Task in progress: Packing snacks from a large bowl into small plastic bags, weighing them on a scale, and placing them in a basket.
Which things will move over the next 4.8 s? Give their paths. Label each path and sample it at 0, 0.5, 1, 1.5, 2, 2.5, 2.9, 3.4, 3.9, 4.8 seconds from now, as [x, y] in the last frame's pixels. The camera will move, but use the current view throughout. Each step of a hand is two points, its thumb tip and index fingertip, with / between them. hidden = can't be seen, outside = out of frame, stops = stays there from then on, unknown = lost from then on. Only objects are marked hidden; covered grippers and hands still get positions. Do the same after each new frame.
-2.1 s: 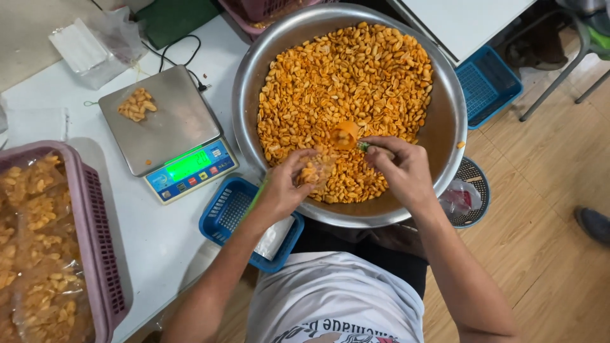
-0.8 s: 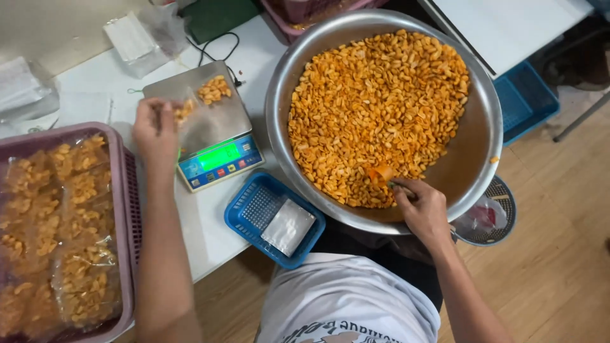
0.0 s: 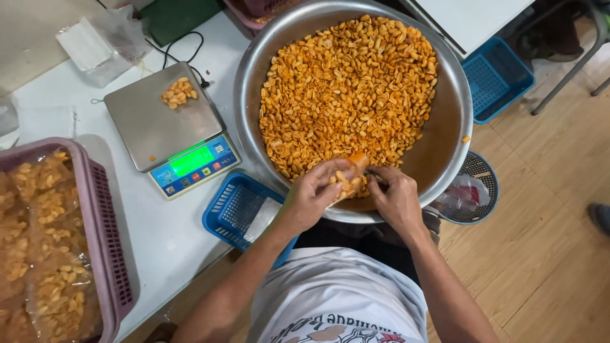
small orange scoop: [359, 162] [358, 161] [358, 164] [395, 126] [373, 168] [321, 165] [322, 140] [340, 130] [348, 154] [361, 166]
small clear snack bag: [346, 182] [370, 201] hidden hidden hidden hidden hidden hidden hidden hidden
small clear snack bag: hidden hidden hidden hidden [241, 206] [279, 175] [312, 169] [330, 159] [185, 96] [136, 108]
left hand: [344, 187]/[346, 162] [369, 193]/[372, 180] [137, 257]/[157, 238] [166, 241]/[159, 238] [244, 208]/[246, 213] [286, 183]/[284, 180] [322, 174]/[318, 155] [333, 170]/[333, 143] [188, 93]/[185, 89] [115, 233]/[87, 236]
right hand: [371, 178]/[366, 170] [371, 181]/[367, 177] [369, 181]/[368, 171] [409, 137]/[404, 140] [382, 178]/[382, 177] [349, 167]/[342, 167] [342, 161]/[337, 151] [361, 155]/[356, 146] [359, 169]/[358, 161] [387, 170]/[381, 172]

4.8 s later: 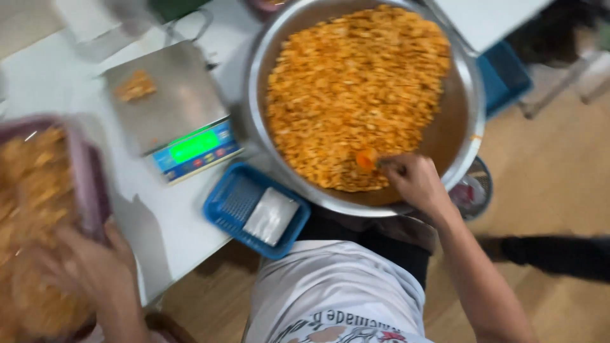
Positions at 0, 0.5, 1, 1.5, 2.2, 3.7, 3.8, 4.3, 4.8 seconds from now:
small orange scoop: [367, 160] [404, 144] [327, 173] [328, 136] [359, 123] [368, 131] [366, 132] [369, 131] [361, 149]
small clear snack bag: [135, 87] [135, 87] [135, 87] [135, 87] [135, 87] [341, 157] [341, 159] [339, 166] [327, 207]
small clear snack bag: hidden [270, 216] [258, 174] [303, 156] [338, 162] [183, 78] stops
left hand: [111, 219]/[80, 221] [257, 206]/[252, 206] [267, 177]/[269, 174] [311, 167]/[304, 163] [337, 158]/[336, 145] [335, 181]/[341, 137] [338, 180]/[342, 136] [338, 169]/[345, 147] [303, 178]/[322, 182]
right hand: [393, 165]/[387, 167] [400, 157]/[406, 162] [344, 172]/[339, 170] [355, 149]/[346, 140] [389, 139]/[379, 128] [397, 146]/[390, 134] [397, 144]/[389, 134] [396, 144]/[388, 134] [386, 160]/[380, 151]

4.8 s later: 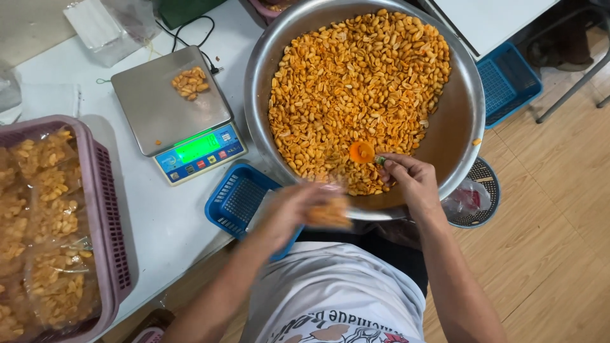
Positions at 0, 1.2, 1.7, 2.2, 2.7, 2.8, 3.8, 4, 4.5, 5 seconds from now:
small orange scoop: [363, 152] [343, 175] [333, 142] [359, 120] [367, 148] [365, 151] [349, 148] [360, 134] [367, 126] [393, 146]
small clear snack bag: [190, 83] [190, 83] [190, 83] [190, 83] [190, 83] [190, 83] [304, 165] [320, 171] [332, 164] hidden
small clear snack bag: hidden [250, 176] [297, 163] [338, 149] [164, 80] [154, 85] [143, 85] stops
left hand: [305, 180]/[324, 185] [250, 189]/[252, 184] [306, 170]/[300, 163] [343, 161]/[340, 133] [171, 71]/[172, 74] [156, 77]/[155, 82] [307, 192]/[300, 148] [325, 194]/[323, 154] [339, 183]/[339, 145] [43, 228]/[38, 251]
right hand: [389, 163]/[383, 155] [352, 183]/[347, 179] [362, 149]/[352, 143] [375, 150]/[370, 139] [375, 166]/[376, 159] [374, 168]/[375, 162] [369, 165]/[361, 153] [378, 153]/[374, 138] [387, 147]/[382, 138] [407, 156]/[401, 148]

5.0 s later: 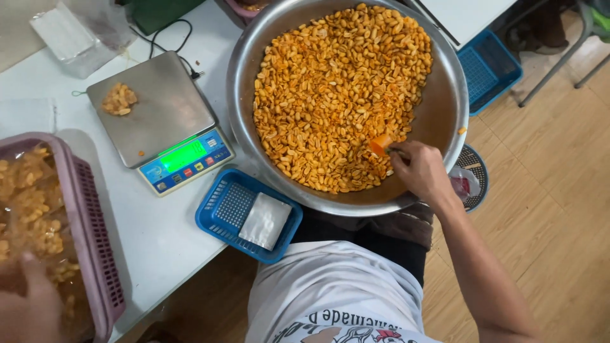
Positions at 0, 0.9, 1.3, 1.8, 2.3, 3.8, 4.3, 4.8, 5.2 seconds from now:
small orange scoop: [381, 145] [337, 169] [315, 158] [329, 132] [356, 133] [369, 138] [429, 97] [343, 166] [311, 166]
small clear snack bag: [119, 99] [119, 99] [119, 99] [119, 99] [119, 99] [276, 159] hidden hidden hidden
small clear snack bag: hidden [227, 186] [278, 172] [319, 160] [293, 140] [177, 92] stops
small clear snack bag: hidden hidden hidden hidden hidden hidden hidden [243, 198] [265, 178]
left hand: [24, 256]/[22, 279] [232, 195]/[228, 183] [291, 176]/[286, 173] [321, 166]/[317, 141] [291, 136]/[291, 128] [244, 161]/[248, 158] [141, 200]/[128, 205] [239, 198]/[245, 200] [275, 178]/[274, 181]
right hand: [395, 155]/[389, 146] [347, 178]/[339, 175] [345, 159]/[337, 157] [349, 156]/[343, 145] [383, 143]/[375, 135] [399, 148]/[388, 137] [432, 112]/[440, 125] [349, 179]/[346, 179] [338, 166]/[331, 165]

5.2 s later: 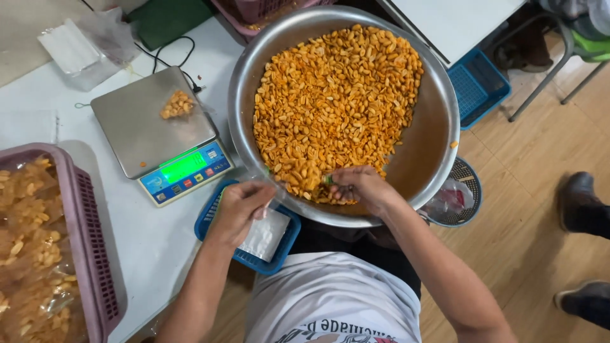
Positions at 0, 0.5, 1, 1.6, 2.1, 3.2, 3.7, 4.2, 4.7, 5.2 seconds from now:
small orange scoop: [309, 177] [324, 144] [349, 143] [329, 173] [348, 143] [357, 136] [379, 145] [368, 165] [308, 186] [313, 144]
small clear snack bag: [178, 106] [178, 106] [178, 106] [178, 106] [296, 160] [249, 163] hidden hidden hidden hidden
small clear snack bag: [264, 189] [314, 174] [298, 164] [124, 108] stops
small clear snack bag: hidden hidden hidden hidden hidden hidden hidden [261, 227] [254, 193] [304, 170]
left hand: [274, 189]/[272, 192] [322, 175]/[320, 164] [283, 153]/[282, 146] [177, 117]/[171, 105] [295, 177]/[295, 134] [233, 162]/[240, 160] [62, 168]/[36, 170] [244, 212]/[243, 223] [262, 188]/[260, 189] [311, 173]/[307, 159]
right hand: [335, 177]/[329, 176] [344, 166]/[338, 155] [378, 150]/[370, 144] [349, 181]/[343, 175] [368, 159]/[361, 149] [389, 146]/[380, 141] [404, 146]/[414, 161] [365, 180]/[366, 180] [326, 183]/[322, 184] [333, 165]/[328, 154]

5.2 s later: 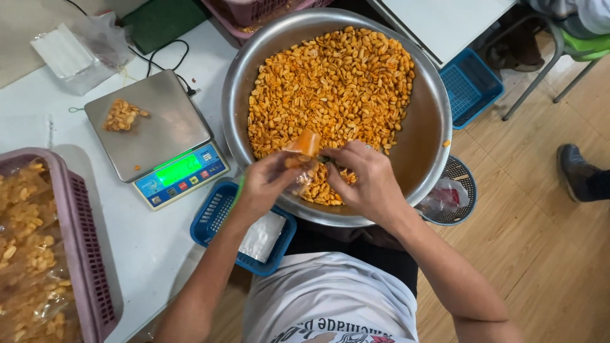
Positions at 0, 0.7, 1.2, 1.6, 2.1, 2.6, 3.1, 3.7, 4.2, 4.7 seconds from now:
small orange scoop: [308, 145] [348, 153] [345, 174] [345, 171] [358, 178] [351, 173] [344, 168] [410, 75] [337, 186] [318, 157]
small clear snack bag: [123, 115] [123, 115] [125, 139] [294, 174] [342, 164] [347, 178] hidden hidden hidden hidden
small clear snack bag: [299, 171] [198, 97] [175, 104] stops
small clear snack bag: hidden hidden hidden hidden hidden hidden hidden [261, 234] [234, 196] [289, 182]
left hand: [307, 174]/[303, 160] [197, 102]/[196, 99] [111, 133]/[108, 136] [259, 137]/[273, 151] [335, 157]/[334, 156] [335, 152]/[344, 159] [152, 271]/[161, 269] [257, 224]/[233, 222] [234, 208]/[235, 200] [300, 185]/[289, 182]
right hand: [328, 165]/[322, 155] [360, 170]/[357, 163] [357, 190]/[354, 180] [357, 188]/[355, 180] [357, 189]/[361, 189] [357, 191]/[363, 189] [354, 186]/[356, 178] [417, 100]/[414, 98] [345, 192]/[342, 190] [346, 165]/[339, 156]

